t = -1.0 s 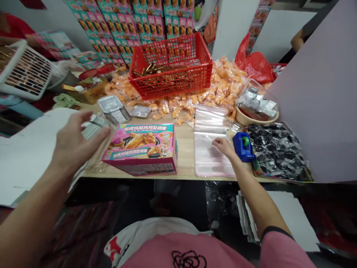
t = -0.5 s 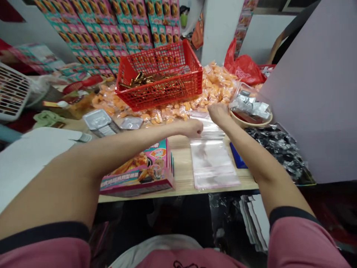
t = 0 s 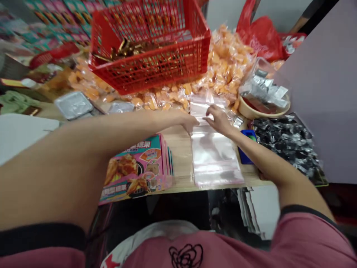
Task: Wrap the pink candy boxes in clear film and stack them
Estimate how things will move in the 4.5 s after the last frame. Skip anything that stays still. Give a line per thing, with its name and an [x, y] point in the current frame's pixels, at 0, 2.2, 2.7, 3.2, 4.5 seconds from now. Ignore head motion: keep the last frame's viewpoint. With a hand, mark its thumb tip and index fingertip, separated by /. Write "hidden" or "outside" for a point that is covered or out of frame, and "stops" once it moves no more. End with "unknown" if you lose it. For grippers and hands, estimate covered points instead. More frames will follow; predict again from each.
clear film sheet: [215, 145] [215, 145] [215, 145] [215, 145] [215, 136]
right hand: [204, 121]/[205, 118] [206, 98]/[205, 97] [216, 141]/[218, 146] [212, 84]/[212, 87] [229, 134]/[222, 131]

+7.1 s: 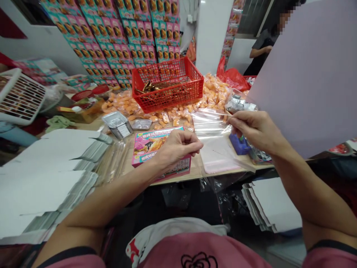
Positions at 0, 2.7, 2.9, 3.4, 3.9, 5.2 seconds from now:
clear film sheet: [219, 145] [161, 147] [161, 149] [153, 152] [150, 151] [162, 152]
right hand: [227, 120]/[229, 131] [152, 151]/[156, 138] [153, 151]/[156, 137] [137, 162]/[136, 146] [139, 151]/[138, 155] [239, 207]/[240, 216]

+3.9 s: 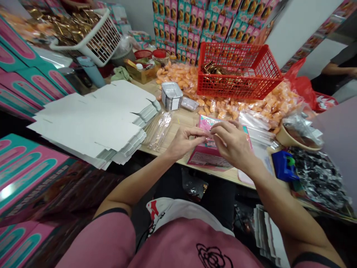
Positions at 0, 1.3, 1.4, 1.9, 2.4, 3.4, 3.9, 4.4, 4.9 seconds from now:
clear film sheet: [215, 136] [229, 142] [229, 143] [232, 148] [227, 149] [229, 146] [230, 143] [232, 138] [229, 138]
left hand: [210, 140]/[211, 137] [203, 150]/[211, 150] [203, 150]/[211, 149] [203, 151]/[209, 150] [191, 145]/[191, 156] [198, 146]/[194, 153] [201, 152]/[197, 155] [198, 146]/[197, 149] [197, 146]/[195, 149]
right hand: [215, 134]/[210, 137] [266, 226]/[265, 235] [269, 204]/[269, 209] [258, 167]/[257, 171] [255, 166]/[254, 168] [257, 166]/[257, 167] [259, 163]/[259, 164] [262, 155]/[260, 161] [259, 156]/[258, 161]

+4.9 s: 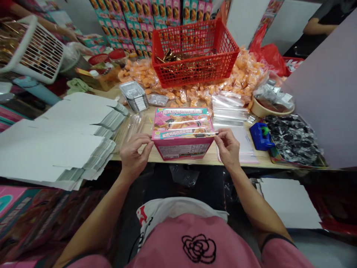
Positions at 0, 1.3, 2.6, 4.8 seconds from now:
left hand: [153, 143]/[152, 146] [152, 142]/[153, 146] [175, 155]/[141, 128] [169, 125]/[170, 124]
right hand: [216, 136]/[217, 141] [214, 136]/[216, 140] [195, 147]/[223, 126] [198, 121]/[195, 123]

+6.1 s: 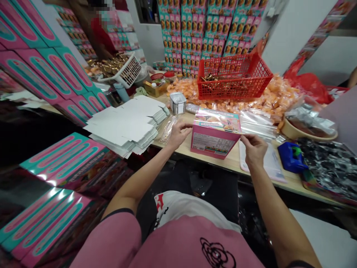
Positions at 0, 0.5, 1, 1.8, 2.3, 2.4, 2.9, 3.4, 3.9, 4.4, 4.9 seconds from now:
left hand: [192, 129]/[194, 127] [194, 126]/[193, 127] [194, 126]/[193, 129] [194, 128]/[193, 130] [195, 129]/[194, 131] [195, 129]/[193, 131] [194, 130]/[192, 132] [191, 127]/[190, 127] [187, 114]/[189, 128] [194, 130]/[192, 131] [193, 125]/[191, 126]
right hand: [241, 136]/[242, 136] [245, 136]/[243, 135] [238, 136]/[240, 139] [244, 143]/[247, 146] [245, 152]/[244, 153] [246, 151]/[244, 152] [240, 147]/[242, 147] [243, 138]/[247, 140] [244, 133]/[246, 136] [243, 133]/[246, 137] [240, 130]/[245, 136]

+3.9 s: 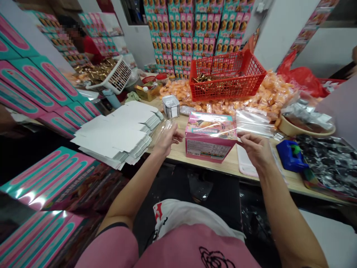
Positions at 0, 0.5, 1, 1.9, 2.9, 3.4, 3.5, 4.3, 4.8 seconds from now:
left hand: [178, 121]/[182, 136] [187, 138]/[185, 138] [185, 132]/[183, 133] [188, 128]/[184, 133] [184, 131]/[181, 134] stops

